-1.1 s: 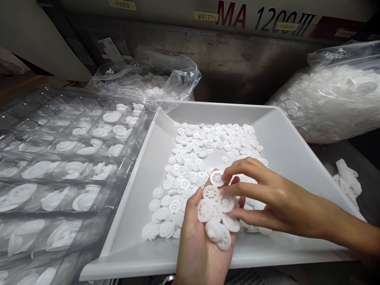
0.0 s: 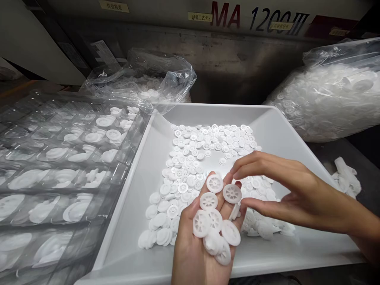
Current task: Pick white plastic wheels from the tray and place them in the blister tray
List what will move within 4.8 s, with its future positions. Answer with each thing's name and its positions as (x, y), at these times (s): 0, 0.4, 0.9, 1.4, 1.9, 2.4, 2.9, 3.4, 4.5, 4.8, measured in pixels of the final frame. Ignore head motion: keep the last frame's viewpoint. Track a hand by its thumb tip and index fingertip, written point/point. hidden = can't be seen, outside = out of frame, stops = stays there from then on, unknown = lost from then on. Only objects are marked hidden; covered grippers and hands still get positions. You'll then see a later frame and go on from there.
handful of white plastic wheels: (216, 217) (217, 219) (222, 225) (218, 222) (218, 220) (216, 220) (217, 219) stops
white spoked plastic wheel: (215, 183) (217, 184) (253, 163) hidden hidden hidden hidden hidden hidden hidden
left hand: (204, 196)/(211, 180) (203, 194)/(213, 176) (207, 193)/(218, 175) (209, 195)/(209, 180) (210, 196)/(212, 180) (204, 197)/(208, 180) (205, 198)/(213, 179) (205, 198)/(213, 182) (204, 197)/(211, 180) (203, 196)/(210, 177)
right hand: (248, 208)/(236, 184) (239, 200)/(228, 174) (252, 166)/(250, 162) (237, 199)/(230, 186) (246, 214)/(235, 191) (255, 218)/(247, 214) (253, 194)/(247, 193) (256, 201)/(245, 195) (259, 226)/(239, 219) (255, 219)/(234, 213)

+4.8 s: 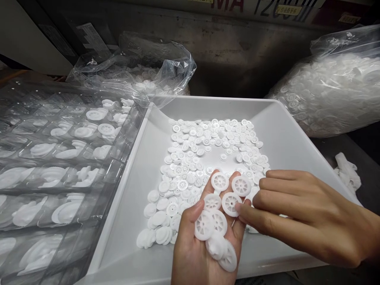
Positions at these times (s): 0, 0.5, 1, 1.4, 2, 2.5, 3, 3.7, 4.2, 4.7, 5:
handful of white plastic wheels: (219, 218) (219, 218) (222, 217) (222, 219) (228, 218) (214, 209) (213, 209) (215, 209) (213, 208) (217, 214) (219, 215)
white spoked plastic wheel: hidden hidden hidden hidden hidden (228, 219) (227, 219) (225, 219) (275, 193) hidden hidden
white spoked plastic wheel: hidden hidden hidden hidden hidden hidden hidden hidden (213, 242) (214, 250) (214, 254)
left hand: (205, 195)/(212, 175) (206, 195)/(211, 174) (211, 194)/(218, 172) (209, 193)/(217, 173) (223, 212)/(224, 174) (210, 213)/(200, 176) (201, 201)/(201, 168) (194, 195)/(200, 170) (193, 195)/(199, 172) (194, 199)/(206, 171) (197, 196)/(210, 168)
right hand: (264, 220)/(239, 213) (261, 224)/(243, 221) (242, 219)/(232, 201) (247, 220)/(236, 204) (253, 253)/(235, 239) (261, 240)/(266, 244) (260, 237)/(271, 249) (258, 234)/(249, 234) (275, 166)/(274, 187) (244, 268)/(223, 252) (243, 263)/(220, 254)

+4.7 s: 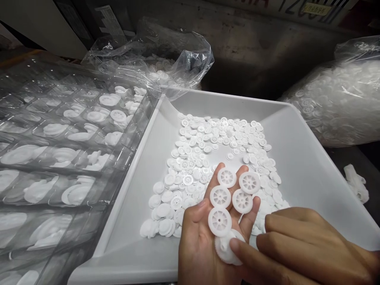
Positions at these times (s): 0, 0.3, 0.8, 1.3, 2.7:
handful of white plastic wheels: (230, 211) (231, 212) (227, 209) (227, 209) (221, 204)
white spoked plastic wheel: (226, 246) (226, 250) (226, 246) (226, 247) (245, 210)
left hand: (207, 193)/(220, 166) (209, 191)/(222, 165) (218, 197)/(215, 172) (215, 195)/(216, 172) (199, 188)/(211, 166)
right hand: (254, 267)/(236, 249) (258, 262)/(232, 250) (252, 257)/(234, 248) (249, 255)/(230, 245) (248, 212)/(251, 212)

